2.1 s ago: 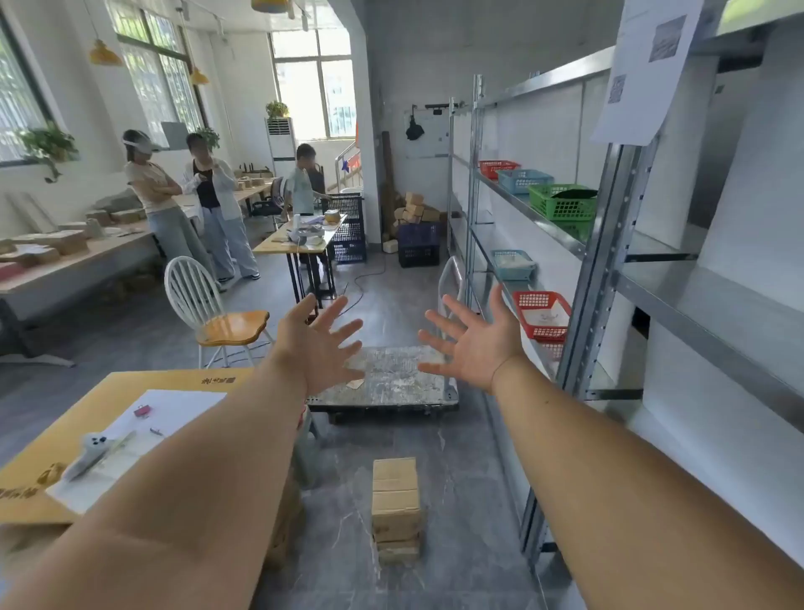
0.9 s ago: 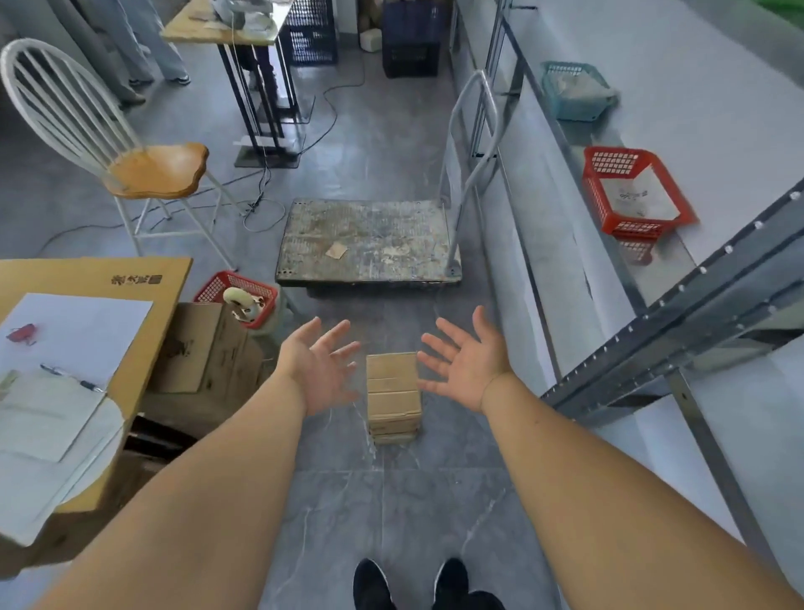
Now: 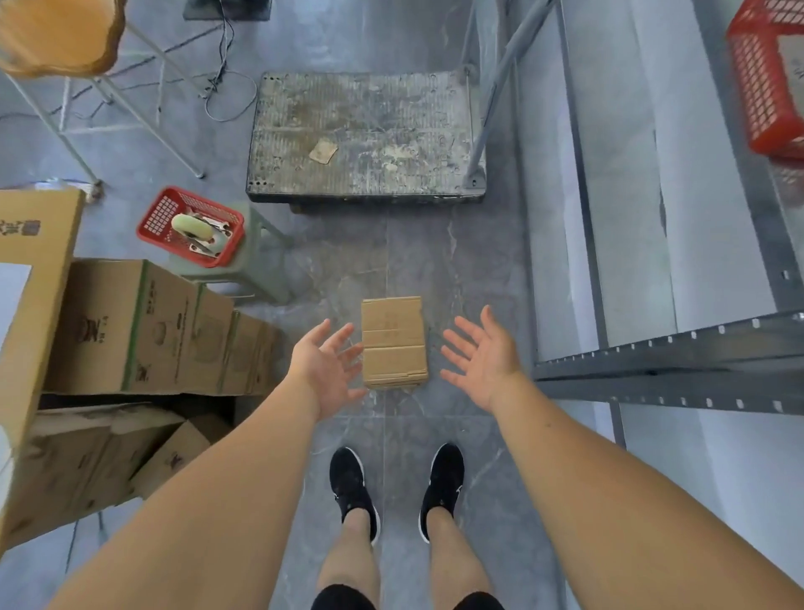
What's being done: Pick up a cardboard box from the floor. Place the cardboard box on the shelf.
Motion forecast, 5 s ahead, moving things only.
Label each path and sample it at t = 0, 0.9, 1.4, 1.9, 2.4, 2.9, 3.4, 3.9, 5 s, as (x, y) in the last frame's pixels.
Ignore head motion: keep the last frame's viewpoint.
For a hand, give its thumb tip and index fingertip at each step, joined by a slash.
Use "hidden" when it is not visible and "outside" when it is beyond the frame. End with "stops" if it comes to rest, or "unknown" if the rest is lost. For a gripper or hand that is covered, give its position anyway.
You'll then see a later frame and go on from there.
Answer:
brown cardboard box with red print and labels: (394, 341) (394, 341) (396, 342) (397, 341) (394, 326) (393, 282) (394, 203) (397, 27) hidden
left hand: (335, 322)/(360, 326) (353, 338)/(358, 354) (364, 329)/(372, 339) (366, 329)/(378, 342) (363, 315)/(377, 328) (350, 266)/(372, 281) (339, 177)/(369, 202) outside/(334, 19) unknown
right hand: (479, 307)/(450, 321) (429, 329)/(429, 338) (420, 334)/(413, 341) (418, 334)/(412, 339) (417, 318)/(410, 324) (421, 274)/(411, 285) (430, 193)/(424, 209) outside/(446, 34) unknown

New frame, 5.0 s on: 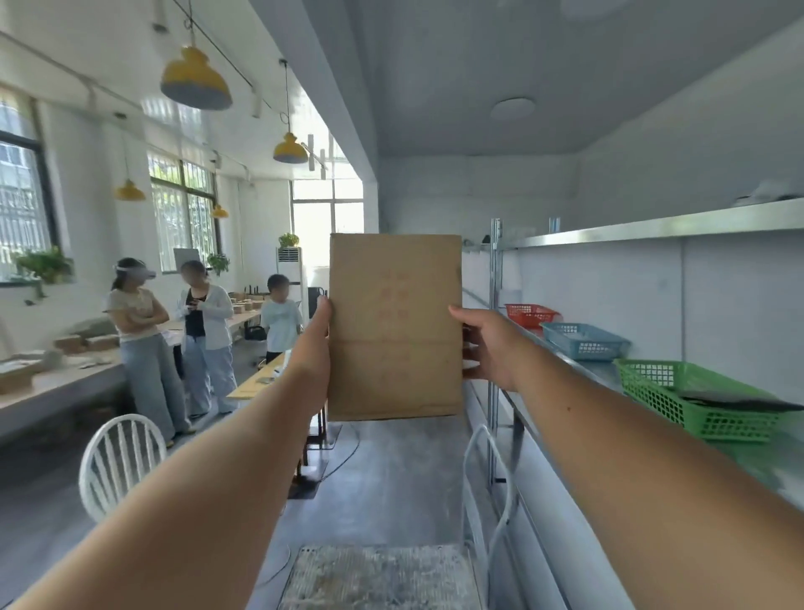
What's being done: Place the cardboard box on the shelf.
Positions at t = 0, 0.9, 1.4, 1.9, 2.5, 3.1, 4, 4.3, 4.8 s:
brown cardboard box with red print and labels: (396, 326) (381, 261) (401, 248) (409, 243) (393, 269) (390, 303) (388, 277) (378, 290) (369, 281)
left hand: (325, 295)/(356, 316) (301, 216)/(340, 237) (317, 220)/(353, 234) (314, 239)/(341, 250) (273, 223)/(341, 255) (288, 236)/(341, 262) (318, 302)/(324, 266) (314, 289)/(288, 213) (318, 276)/(258, 162)
right hand: (445, 311)/(436, 326) (479, 195)/(440, 237) (491, 188)/(453, 216) (474, 203)/(463, 225) (462, 231)/(443, 249) (453, 230)/(435, 245) (443, 290)/(430, 246) (433, 304)/(421, 260) (411, 325)/(413, 268)

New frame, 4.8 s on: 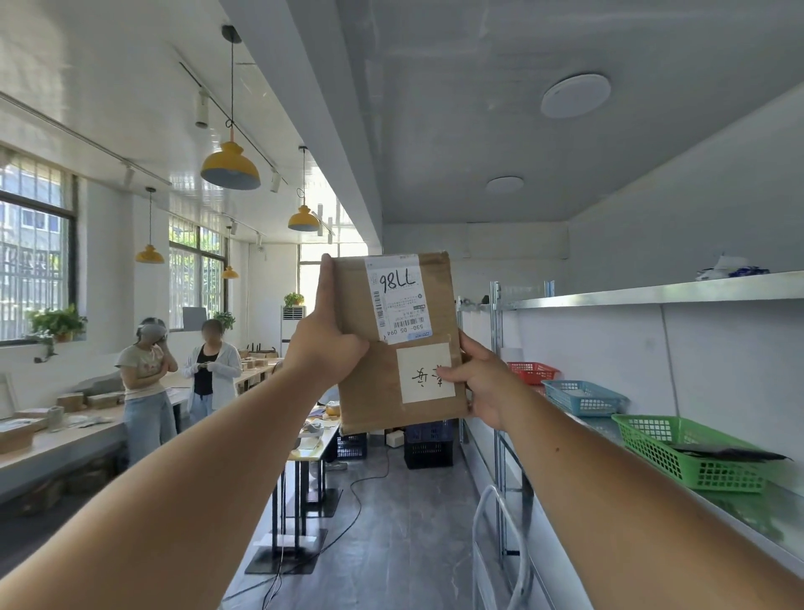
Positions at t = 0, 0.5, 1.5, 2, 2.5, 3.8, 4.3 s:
brown cardboard box with red print and labels: (398, 342) (400, 326) (397, 328) (388, 327) (403, 324) (397, 331) (397, 330)
left hand: (359, 339)/(319, 254) (355, 288)/(322, 257) (284, 346)/(295, 361) (309, 373)/(317, 391) (315, 351)/(322, 351) (326, 381)/(324, 385) (329, 358)/(329, 362)
right hand: (431, 379)/(433, 332) (446, 361)/(454, 340) (429, 340)/(444, 341) (430, 348)/(450, 340) (445, 354)/(462, 341) (411, 328)/(425, 316) (416, 325)/(424, 323)

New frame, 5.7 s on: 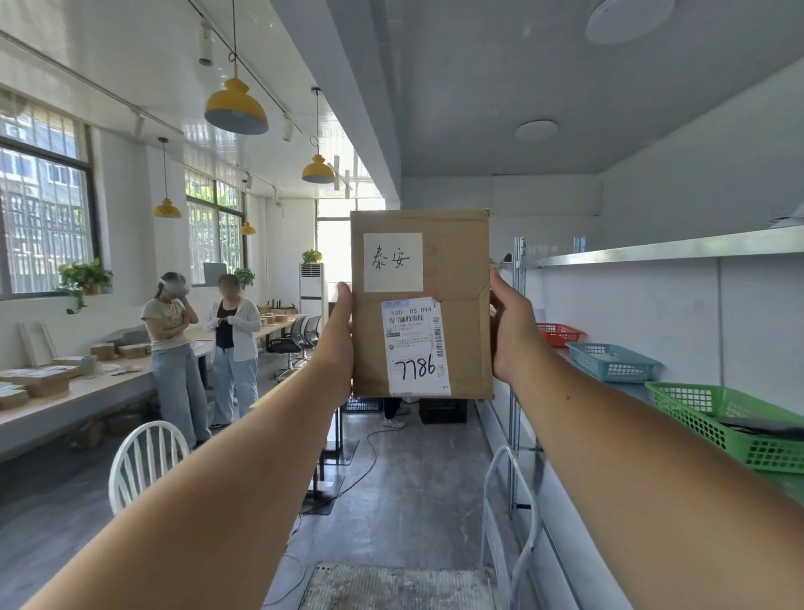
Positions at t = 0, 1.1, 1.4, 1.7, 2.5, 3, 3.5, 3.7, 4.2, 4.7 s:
brown cardboard box with red print and labels: (421, 304) (480, 335) (504, 353) (576, 379) outside hidden hidden hidden hidden hidden
left hand: (344, 283)/(386, 309) (404, 308)/(449, 328) (424, 319)/(473, 346) (480, 332)/(534, 364) outside unknown
right hand: (482, 269)/(456, 285) (565, 304)/(514, 327) (607, 331)/(542, 347) (725, 354)/(631, 371) unknown

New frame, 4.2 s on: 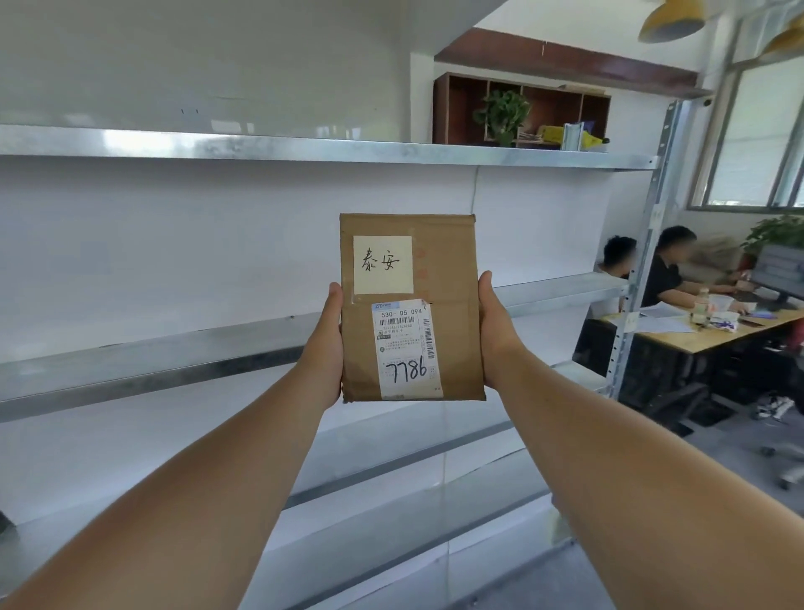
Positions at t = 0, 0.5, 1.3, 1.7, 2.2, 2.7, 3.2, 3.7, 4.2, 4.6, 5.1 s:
brown cardboard box with red print and labels: (412, 308) (511, 300) (560, 272) (589, 270) (638, 269) (655, 276) (651, 302) (655, 318) (653, 341) (651, 358) (647, 364)
left hand: (337, 286)/(375, 296) (446, 279)/(477, 291) (513, 256)/(531, 265) (550, 253)/(561, 263) (613, 256)/(615, 266) (630, 266)/(630, 274) (629, 289)/(632, 300) (634, 309)/(636, 317) (628, 334)/(634, 342) (628, 350)/(637, 357) (620, 357)/(626, 364)
right hand: (485, 274)/(431, 293) (581, 270)/(530, 289) (617, 248)/(575, 264) (636, 249)/(600, 264) (673, 245)/(643, 262) (684, 252)/(666, 270) (677, 279)/(656, 298) (675, 294)/(659, 313) (673, 319)/(658, 337) (670, 335)/(650, 354) (662, 344)/(654, 358)

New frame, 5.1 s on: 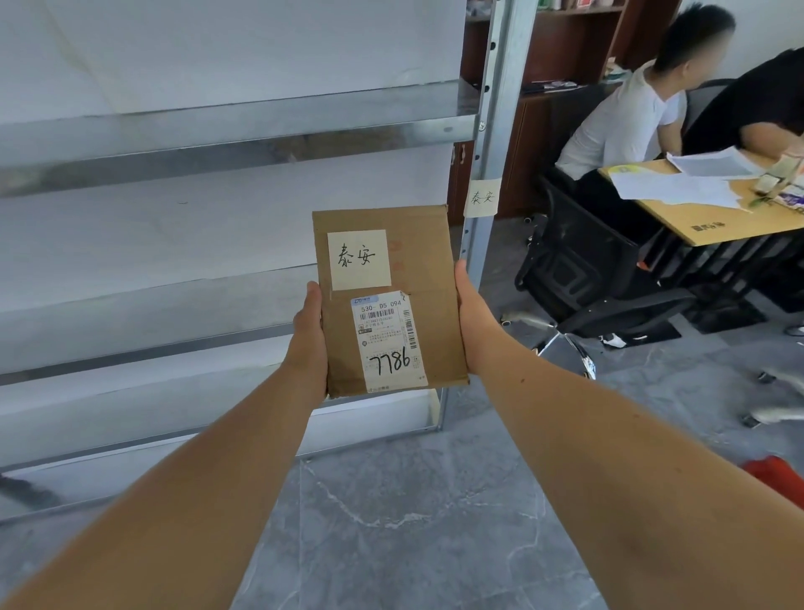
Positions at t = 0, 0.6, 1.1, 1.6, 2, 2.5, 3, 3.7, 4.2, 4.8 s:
brown cardboard box with red print and labels: (389, 301) (385, 297) (346, 284) (346, 287) (345, 290) (344, 277) (334, 261) (333, 248) (325, 252) (326, 274)
left hand: (311, 287)/(353, 295) (314, 279)/(349, 291) (303, 255)/(320, 281) (322, 259)/(319, 268) (324, 261)/(326, 251) (350, 270)/(339, 259) (352, 280)/(345, 263) (325, 266)/(335, 251) (324, 261)/(306, 234) (188, 319)/(184, 327)
right hand: (456, 262)/(419, 289) (448, 265)/(413, 290) (410, 263)/(382, 289) (401, 281)/(377, 301) (397, 287)/(377, 312) (385, 284)/(371, 307) (347, 280)/(341, 295) (342, 266)/(348, 281) (356, 262)/(363, 282) (271, 302)/(282, 318)

